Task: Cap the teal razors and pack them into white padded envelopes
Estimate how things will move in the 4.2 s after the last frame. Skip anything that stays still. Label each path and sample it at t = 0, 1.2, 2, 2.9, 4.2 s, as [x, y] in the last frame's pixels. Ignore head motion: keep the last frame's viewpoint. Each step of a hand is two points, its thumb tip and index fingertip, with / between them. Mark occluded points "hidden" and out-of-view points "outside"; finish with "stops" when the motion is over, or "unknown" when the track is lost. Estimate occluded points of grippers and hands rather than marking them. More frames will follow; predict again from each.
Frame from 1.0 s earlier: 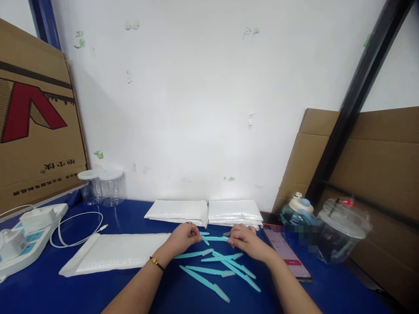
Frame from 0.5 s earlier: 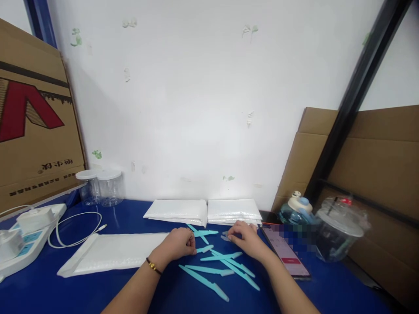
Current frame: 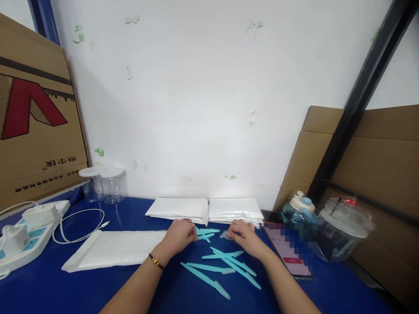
teal razor: [223, 256] [208, 233] hidden hidden hidden
teal razor: [235, 261] [235, 261] [222, 254] hidden hidden
teal razor: [242, 271] [242, 271] [242, 271] [226, 265] hidden
teal razor: [211, 268] [211, 268] [211, 268] [211, 268] [215, 256]
left hand: [197, 238]/[195, 239] [198, 232]/[197, 235] [212, 252]/[212, 250] [218, 261]/[215, 256] [204, 254]/[206, 259]
right hand: [227, 232]/[229, 240] [236, 239]/[236, 242] [240, 260]/[238, 259] [249, 276]/[248, 271] [232, 261]/[231, 264]

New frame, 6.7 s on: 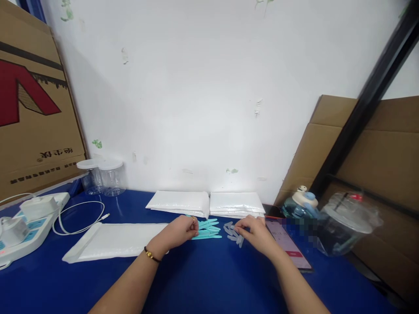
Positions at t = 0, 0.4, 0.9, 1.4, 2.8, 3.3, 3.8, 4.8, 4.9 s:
teal razor: hidden hidden hidden hidden [211, 236] [213, 237] [212, 250] [209, 249] [209, 249]
teal razor: [206, 236] [212, 236] [214, 235] [215, 237] [209, 258] stops
left hand: [198, 234]/[196, 236] [207, 238]/[204, 239] [209, 236]/[204, 246] [208, 236]/[207, 246] [202, 233]/[201, 237] [204, 235]/[203, 241] [207, 246]/[207, 245] [208, 230]/[204, 239] [206, 228]/[203, 238]
right hand: [234, 228]/[234, 233] [244, 236]/[239, 238] [238, 233]/[238, 235] [229, 239]/[229, 241] [239, 244]/[237, 246] [234, 239]/[232, 242] [234, 239]/[231, 241] [236, 244]/[234, 243] [236, 244]/[234, 244]

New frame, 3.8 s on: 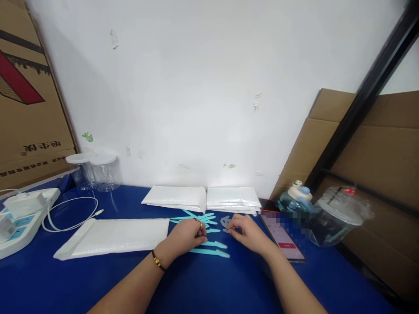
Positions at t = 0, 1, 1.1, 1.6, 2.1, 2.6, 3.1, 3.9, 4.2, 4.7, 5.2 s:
teal razor: hidden [209, 223] [209, 223] [209, 226] [210, 229] [214, 236] [216, 250] stops
clear razor cap: hidden [225, 237] [225, 237] [226, 237] [224, 231] [222, 237] [233, 252] stops
left hand: [204, 240]/[204, 239] [205, 224]/[201, 233] [203, 223]/[200, 233] [203, 226]/[198, 235] [203, 227]/[198, 237] [209, 233]/[204, 243] [189, 228]/[192, 225] [194, 214]/[193, 221] [198, 214]/[193, 224] [200, 216]/[194, 227] [197, 231]/[196, 227]
right hand: [231, 233]/[228, 235] [232, 238]/[230, 237] [232, 238]/[230, 238] [232, 238]/[229, 237] [229, 234]/[226, 233] [227, 238]/[224, 238] [238, 228]/[237, 229] [230, 219]/[227, 219] [237, 213]/[233, 212] [235, 216]/[232, 217] [229, 229]/[228, 232]

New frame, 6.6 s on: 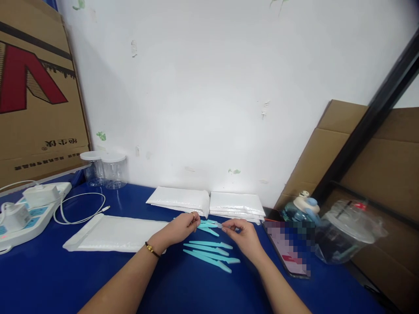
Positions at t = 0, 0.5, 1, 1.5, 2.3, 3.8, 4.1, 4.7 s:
left hand: [199, 222]/[197, 229] [197, 228]/[198, 224] [195, 228]/[195, 228] [196, 226]/[196, 226] [193, 225]/[194, 223] [200, 233]/[199, 234] [191, 224]/[193, 218] [192, 223]/[193, 224]
right hand: [224, 228]/[222, 227] [229, 237]/[228, 237] [233, 233]/[233, 234] [229, 232]/[230, 236] [245, 228]/[241, 226] [236, 228]/[227, 221] [240, 226]/[223, 218] [237, 228]/[233, 228]

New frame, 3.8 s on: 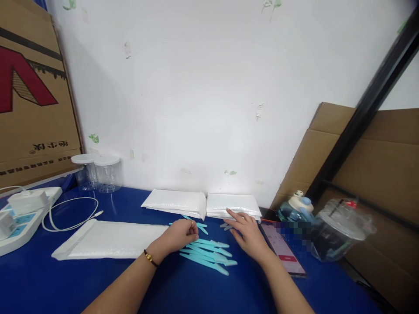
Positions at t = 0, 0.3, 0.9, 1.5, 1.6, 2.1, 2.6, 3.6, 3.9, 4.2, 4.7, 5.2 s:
clear razor cap: hidden hidden hidden hidden hidden [224, 225] [222, 234] [218, 235] hidden hidden hidden hidden
left hand: [196, 236]/[196, 237] [187, 227]/[189, 221] [189, 226]/[190, 226] [193, 228]/[194, 228] [195, 228]/[195, 228] [191, 227]/[195, 222] [189, 228]/[189, 230] [202, 236]/[201, 235] [201, 268]/[204, 234] [202, 254]/[203, 244] [201, 257]/[204, 247] [214, 260]/[212, 257]
right hand: [233, 230]/[224, 222] [237, 228]/[220, 220] [233, 229]/[230, 229] [224, 231]/[222, 233] [222, 232]/[221, 234] [233, 227]/[226, 223] [228, 235]/[227, 235] [221, 237]/[220, 237] [216, 271]/[212, 230] [216, 254]/[208, 246] [217, 256]/[209, 247] [226, 261]/[219, 245]

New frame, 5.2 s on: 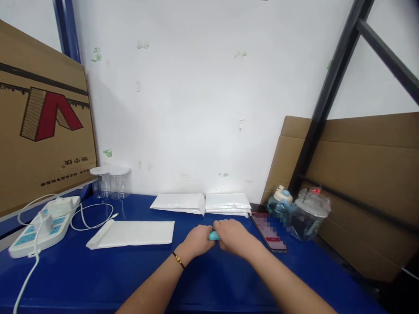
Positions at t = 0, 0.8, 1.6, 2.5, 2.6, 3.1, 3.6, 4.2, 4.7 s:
white padded envelope: [133, 233] [133, 233] [154, 223] [214, 227] [216, 224] [215, 220] [210, 222] [214, 215] [220, 209]
bunch of teal razors: [214, 235] [223, 261] [263, 258] [244, 215] [234, 213] hidden hidden hidden hidden
left hand: [214, 241]/[212, 240] [241, 290]/[222, 276] [161, 227]/[164, 214] [204, 218]/[213, 215] [207, 220]/[214, 215] [207, 222]/[213, 215] [207, 224]/[213, 216] [197, 224]/[212, 220] [206, 229]/[205, 228]
right hand: [222, 238]/[216, 228] [222, 258]/[209, 239] [261, 232]/[259, 237] [228, 210]/[226, 217] [218, 207]/[217, 206] [211, 214]/[209, 195] [210, 217]/[211, 197] [228, 191]/[229, 193] [250, 176]/[245, 177]

